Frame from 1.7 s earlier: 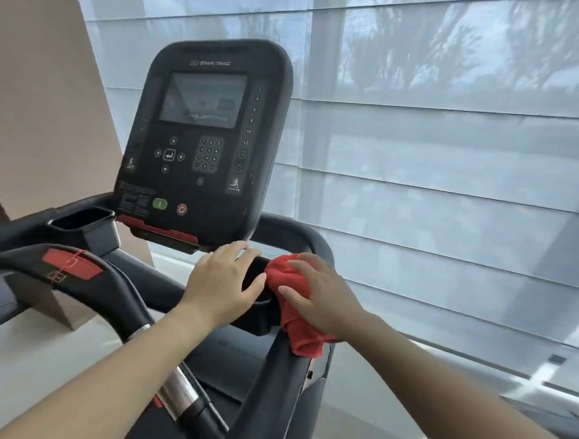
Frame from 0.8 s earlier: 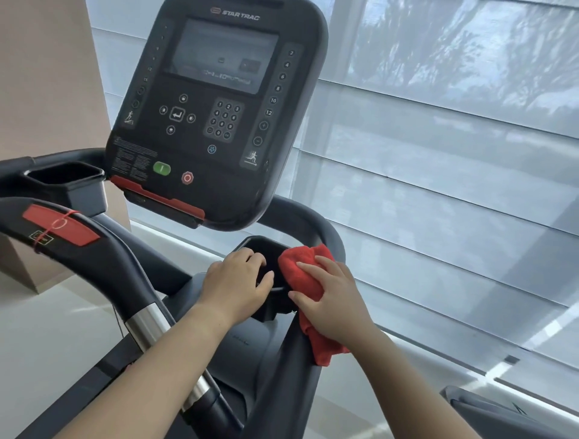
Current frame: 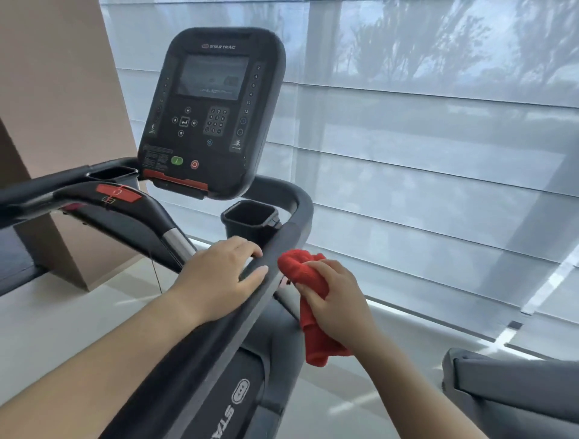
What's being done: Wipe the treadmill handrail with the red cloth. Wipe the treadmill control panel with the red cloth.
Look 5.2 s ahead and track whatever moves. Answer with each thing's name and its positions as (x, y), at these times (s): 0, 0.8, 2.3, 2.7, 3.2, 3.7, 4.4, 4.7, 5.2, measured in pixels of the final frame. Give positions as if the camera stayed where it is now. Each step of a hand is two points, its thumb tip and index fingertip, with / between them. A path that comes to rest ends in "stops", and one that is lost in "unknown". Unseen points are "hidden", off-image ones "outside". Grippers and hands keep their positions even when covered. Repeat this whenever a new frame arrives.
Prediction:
red cloth: (313, 303) outside outside outside outside (91, 158) (127, 113) (139, 90) (164, 50)
left hand: (266, 267)/(265, 254) outside outside outside outside (71, 145)/(89, 144) (111, 107)/(123, 110) (129, 89)/(138, 88) (149, 66)/(158, 54)
right hand: (297, 284)/(297, 268) outside outside outside outside (92, 141)/(110, 136) (122, 101)/(135, 101) (135, 80)/(147, 76) (160, 47)/(168, 38)

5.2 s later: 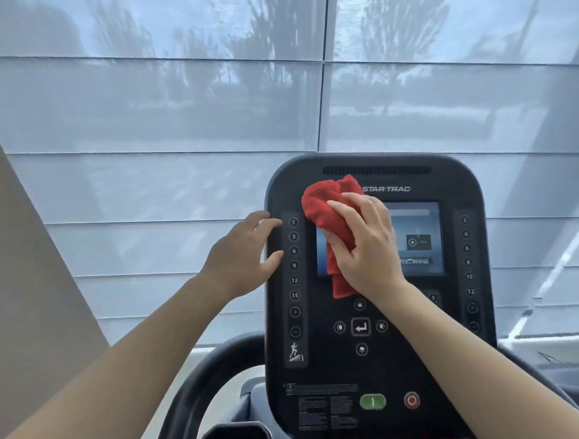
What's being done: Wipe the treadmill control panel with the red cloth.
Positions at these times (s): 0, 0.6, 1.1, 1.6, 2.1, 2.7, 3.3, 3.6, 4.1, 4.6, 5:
red cloth: (337, 231) (329, 211) (327, 191) (334, 202) (353, 205) (372, 188) (408, 199) (408, 184) (436, 195) (446, 202) (460, 210)
left hand: (282, 250)/(280, 219) (289, 228)/(279, 184) (288, 225)/(278, 190) (286, 223)/(278, 192) (291, 220)/(283, 187) (318, 193)/(304, 162) (358, 185)/(348, 150) (364, 188)/(348, 148) (386, 180)/(378, 151) (386, 180)/(375, 155) (392, 186)/(394, 164)
right hand: (327, 226)/(330, 203) (302, 206)/(313, 177) (300, 185)/(309, 158) (310, 201)/(318, 174) (330, 200)/(337, 174) (349, 174)/(360, 149) (386, 189)/(395, 166) (383, 173)/(390, 148) (412, 185)/(421, 161) (425, 193)/(433, 169) (443, 198)/(451, 175)

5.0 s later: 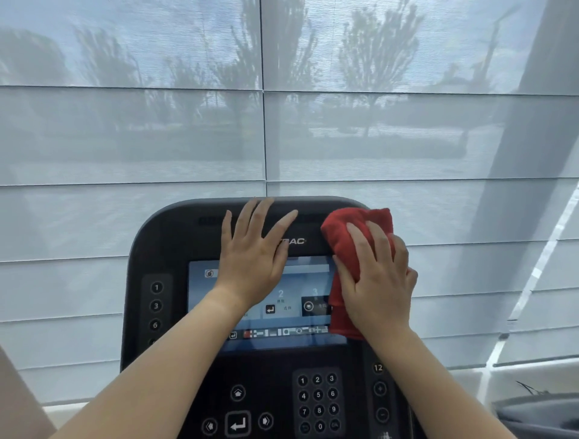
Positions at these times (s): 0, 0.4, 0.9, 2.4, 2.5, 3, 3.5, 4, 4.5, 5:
red cloth: (359, 270) (364, 282) (310, 303) (155, 346) (151, 347) (142, 369) (138, 386) (157, 428) outside outside
left hand: (283, 240)/(289, 212) (284, 241)/(291, 212) (223, 282)/(230, 248) (82, 422)/(103, 369) outside/(96, 387) outside outside outside outside outside
right hand: (338, 255)/(351, 225) (343, 270)/(352, 239) (283, 298)/(288, 265) (124, 343)/(134, 306) (121, 343)/(131, 305) (114, 365)/(125, 326) (110, 388)/(118, 347) (131, 428)/(140, 385) outside/(150, 401) outside/(119, 436)

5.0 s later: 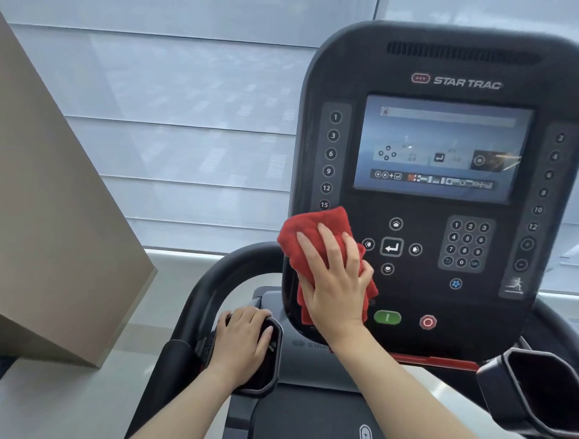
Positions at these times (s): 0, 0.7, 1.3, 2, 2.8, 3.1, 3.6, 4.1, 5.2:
red cloth: (326, 262) (397, 229) (425, 254) (481, 235) (555, 227) outside outside (566, 257) (462, 327)
left hand: (268, 327)/(271, 322) (292, 245)/(288, 223) (354, 240)/(361, 199) (407, 239)/(405, 196) (477, 228)/(478, 183) (519, 165)/(533, 116) (537, 116)/(555, 62) (522, 182)/(517, 138) (364, 341)/(367, 297)
right hand: (302, 265)/(303, 234) (375, 221)/(392, 191) (404, 246)/(420, 218) (458, 229)/(473, 200) (534, 212)/(554, 185) (572, 151)/outside (578, 152)/outside (545, 251)/(560, 219) (438, 330)/(438, 299)

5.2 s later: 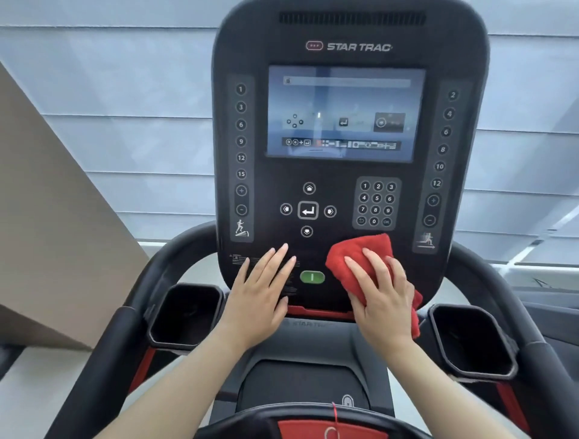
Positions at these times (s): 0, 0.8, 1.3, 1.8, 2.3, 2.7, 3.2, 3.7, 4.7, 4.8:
red cloth: (371, 281) (300, 233) (280, 250) (259, 261) (252, 265) (252, 264) (309, 270) (330, 280) (403, 252) (400, 271)
left hand: (284, 298)/(290, 259) (237, 276)/(235, 223) (231, 275)/(230, 227) (205, 299)/(205, 283) (204, 299)/(206, 287) (203, 300)/(205, 287) (214, 278)/(213, 250) (266, 305)/(267, 268) (309, 293)/(311, 255) (327, 292)/(330, 254)
right hand: (351, 285)/(350, 257) (281, 227)/(288, 202) (262, 243)/(271, 218) (241, 264)/(244, 238) (236, 273)/(232, 245) (239, 274)/(231, 246) (301, 276)/(301, 249) (324, 296)/(315, 267) (394, 257)/(391, 230) (392, 279)/(386, 253)

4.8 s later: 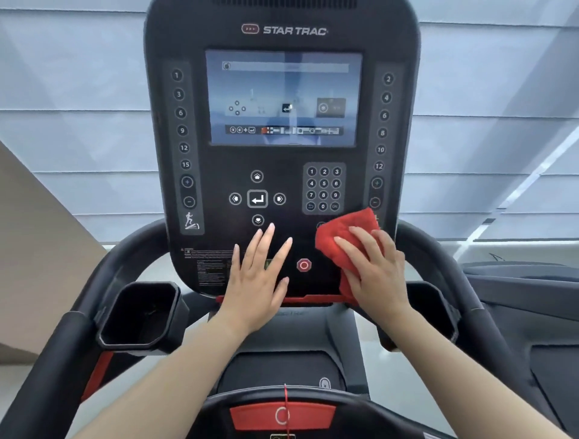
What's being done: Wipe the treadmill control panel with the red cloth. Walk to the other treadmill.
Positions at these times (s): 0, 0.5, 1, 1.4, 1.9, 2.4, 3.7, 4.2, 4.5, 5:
red cloth: (352, 253) (394, 248) (405, 211) (395, 254) (415, 312) outside hidden hidden hidden hidden
left hand: (284, 278)/(286, 241) (329, 266)/(330, 223) (329, 265)/(330, 220) (325, 274)/(326, 233) (341, 312)/(338, 280) (346, 400)/(356, 352) unknown
right hand: (346, 261)/(339, 236) (387, 249)/(389, 224) (397, 205)/(408, 178) (386, 250)/(395, 223) (402, 300)/(412, 272) outside/(454, 409) unknown

